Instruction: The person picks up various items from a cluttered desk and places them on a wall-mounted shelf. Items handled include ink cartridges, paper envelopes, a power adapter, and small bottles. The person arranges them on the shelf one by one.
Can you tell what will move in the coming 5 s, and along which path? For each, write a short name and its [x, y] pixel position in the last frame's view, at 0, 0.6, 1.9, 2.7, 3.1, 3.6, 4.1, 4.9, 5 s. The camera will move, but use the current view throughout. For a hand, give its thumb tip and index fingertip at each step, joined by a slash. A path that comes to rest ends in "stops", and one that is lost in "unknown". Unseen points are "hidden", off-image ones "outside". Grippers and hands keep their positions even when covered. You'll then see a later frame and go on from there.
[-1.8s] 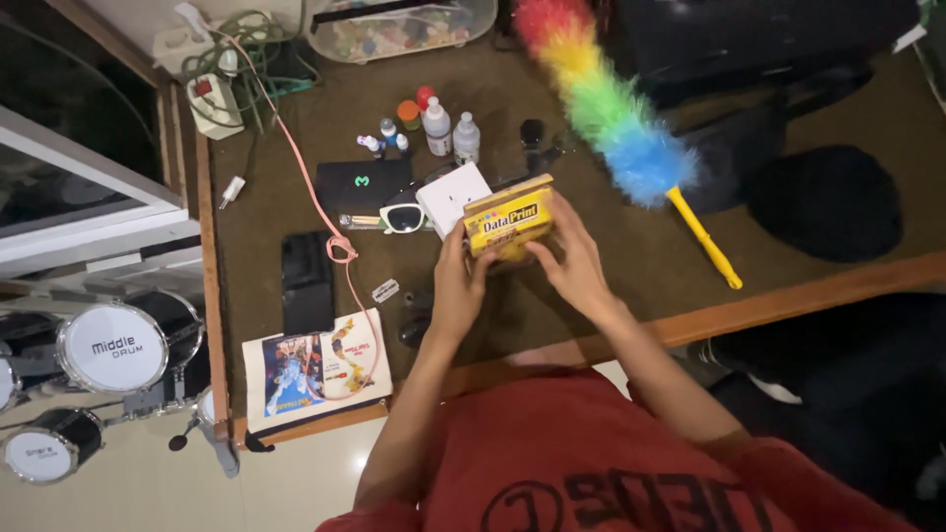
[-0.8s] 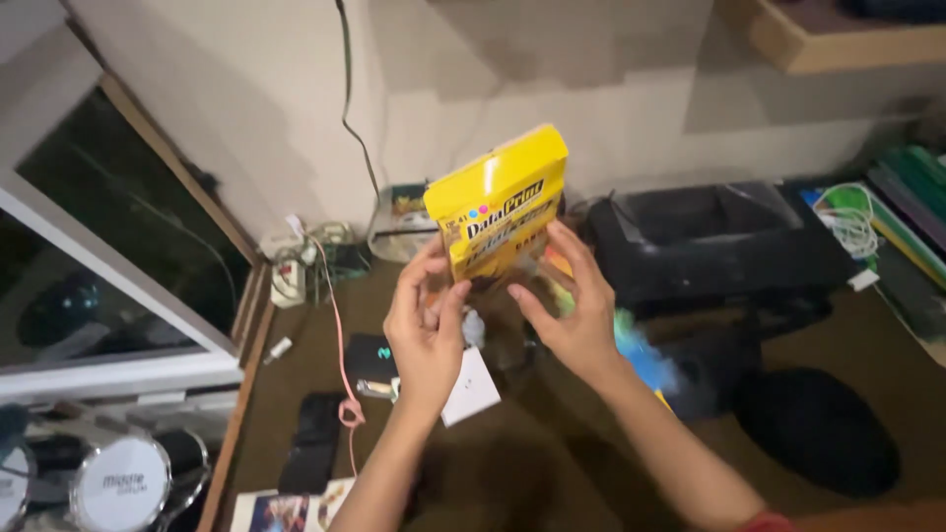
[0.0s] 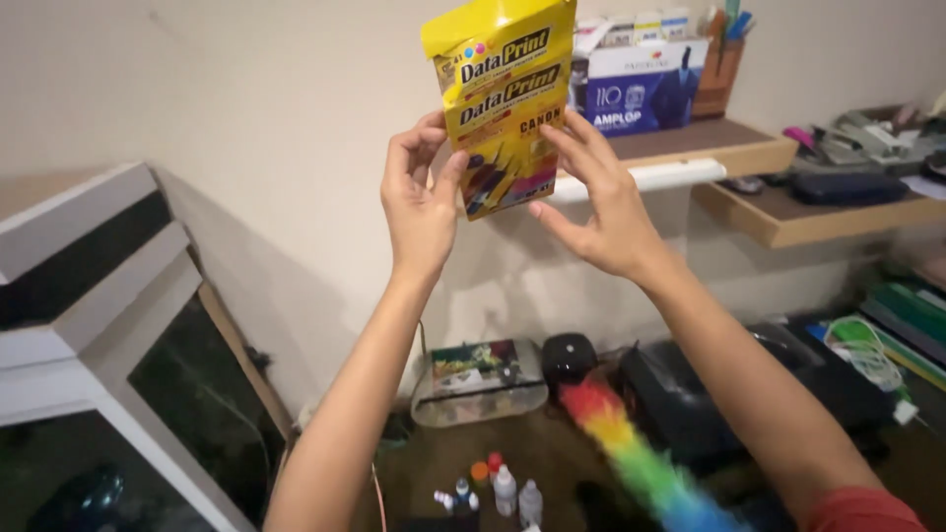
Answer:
yellow DataPrint ink refill box: [503, 106] [485, 47] [480, 63] [483, 24] stops
left hand: [461, 153]/[441, 136] [452, 80]/[439, 65] [474, 139]/[453, 79] [477, 291]/[477, 268] [494, 462]/[493, 443] outside outside outside outside
right hand: [529, 204]/[541, 125] [511, 127]/[507, 63] [488, 134]/[493, 104] [535, 266]/[522, 240] [561, 431]/[547, 406] outside outside outside outside

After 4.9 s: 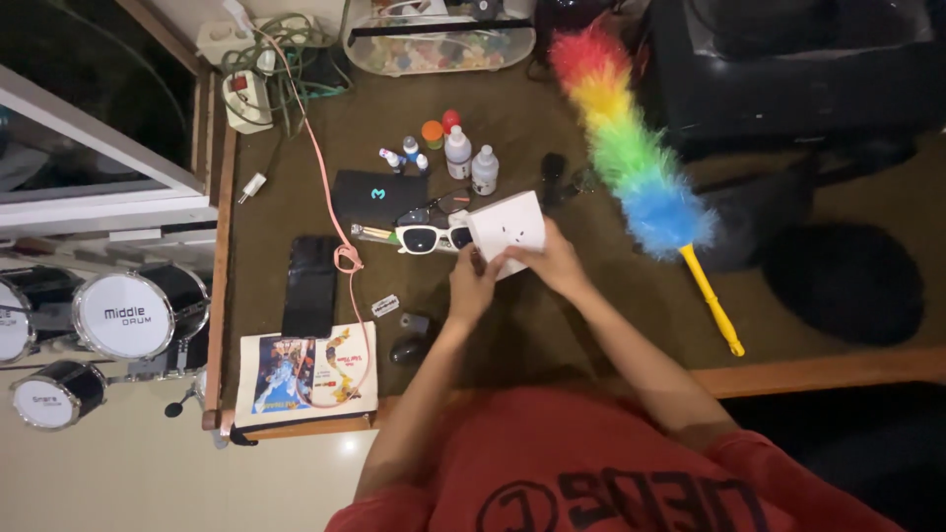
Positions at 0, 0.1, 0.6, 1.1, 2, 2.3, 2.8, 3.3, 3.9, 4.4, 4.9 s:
white earbuds box: [507, 232] [510, 230] [528, 187] outside hidden hidden hidden hidden hidden hidden hidden
left hand: [504, 254]/[479, 246] [506, 249]/[482, 238] [491, 212]/[477, 184] [509, 17]/outside unknown
right hand: [504, 247]/[533, 211] [520, 234]/[535, 212] [568, 192]/[572, 161] outside unknown

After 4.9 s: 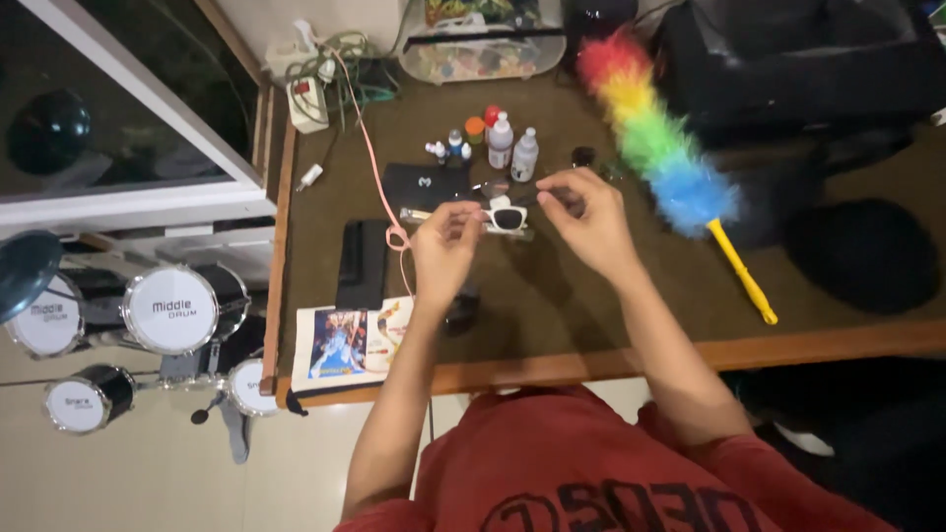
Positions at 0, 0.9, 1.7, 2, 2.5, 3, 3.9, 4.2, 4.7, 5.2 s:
black rectangular vape device: [465, 292] [465, 292] [502, 285] [522, 271] [521, 279] [516, 215] outside outside outside outside
left hand: [478, 214]/[479, 206] [451, 301]/[439, 291] [477, 300]/[460, 284] [478, 323]/[466, 301] [492, 301]/[487, 278] [508, 229]/[501, 206] outside outside outside outside
right hand: [543, 199]/[538, 187] [499, 303]/[494, 287] [518, 262]/[517, 256] [520, 260]/[524, 246] [519, 292]/[517, 263] [522, 227]/[516, 200] outside outside outside outside

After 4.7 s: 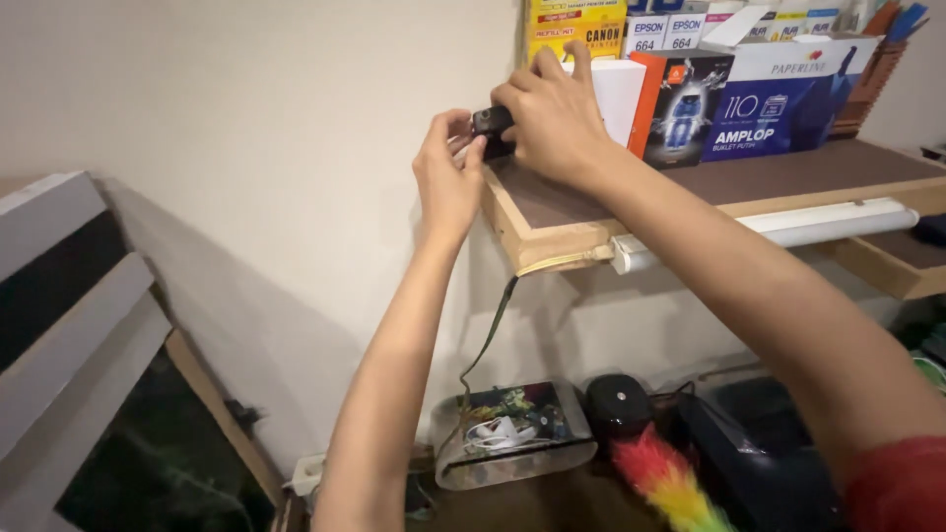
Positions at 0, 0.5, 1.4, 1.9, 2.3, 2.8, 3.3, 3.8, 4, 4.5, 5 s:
left hand: [478, 142]/[470, 119] [478, 147]/[484, 129] [477, 167]/[479, 147] [493, 397]/[496, 368] outside outside outside outside outside outside outside
right hand: [511, 135]/[506, 105] [517, 119]/[517, 86] [545, 131]/[530, 125] [605, 383]/[594, 358] outside outside outside outside outside outside outside

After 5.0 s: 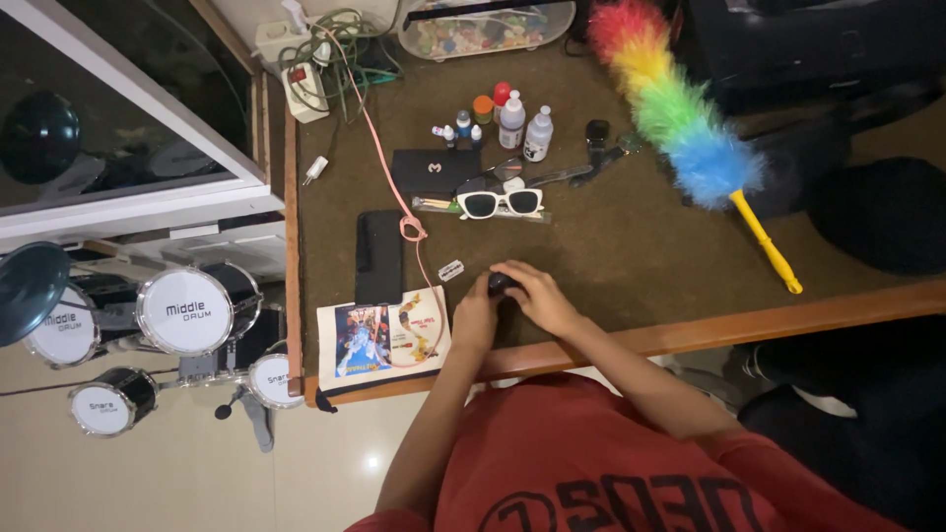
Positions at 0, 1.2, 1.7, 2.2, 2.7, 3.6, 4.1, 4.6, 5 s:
glossy black oval case: [501, 282] outside hidden hidden outside hidden hidden hidden hidden
left hand: [500, 296]/[490, 274] outside outside outside outside outside outside [455, 61]/[455, 47] [501, 202]/[501, 191]
right hand: [504, 290]/[490, 264] outside unknown

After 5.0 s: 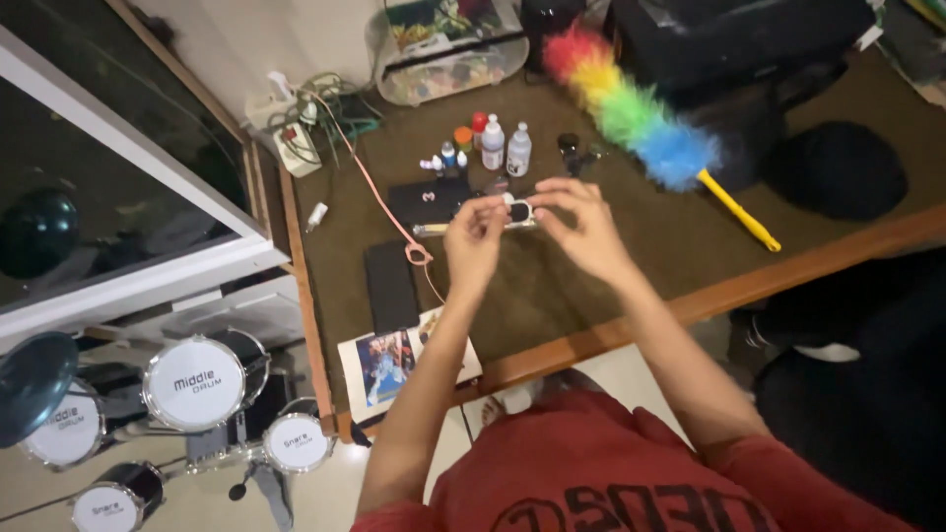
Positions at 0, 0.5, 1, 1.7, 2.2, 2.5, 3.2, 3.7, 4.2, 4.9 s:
translucent ink bottle with black label: [519, 151] [519, 151] [519, 151] [519, 151] [516, 148] [518, 137] outside outside outside outside
left hand: [503, 209]/[501, 199] [538, 238]/[530, 232] [558, 210]/[553, 208] [517, 189]/[496, 173] [515, 177]/[499, 166] [523, 166]/[503, 157] [528, 38]/outside outside outside outside
right hand: [538, 214]/[528, 203] [563, 233]/[553, 223] [584, 202]/[575, 196] [536, 173]/[529, 150] [515, 181]/[513, 153] [522, 177]/[516, 151] [541, 23]/outside outside outside outside

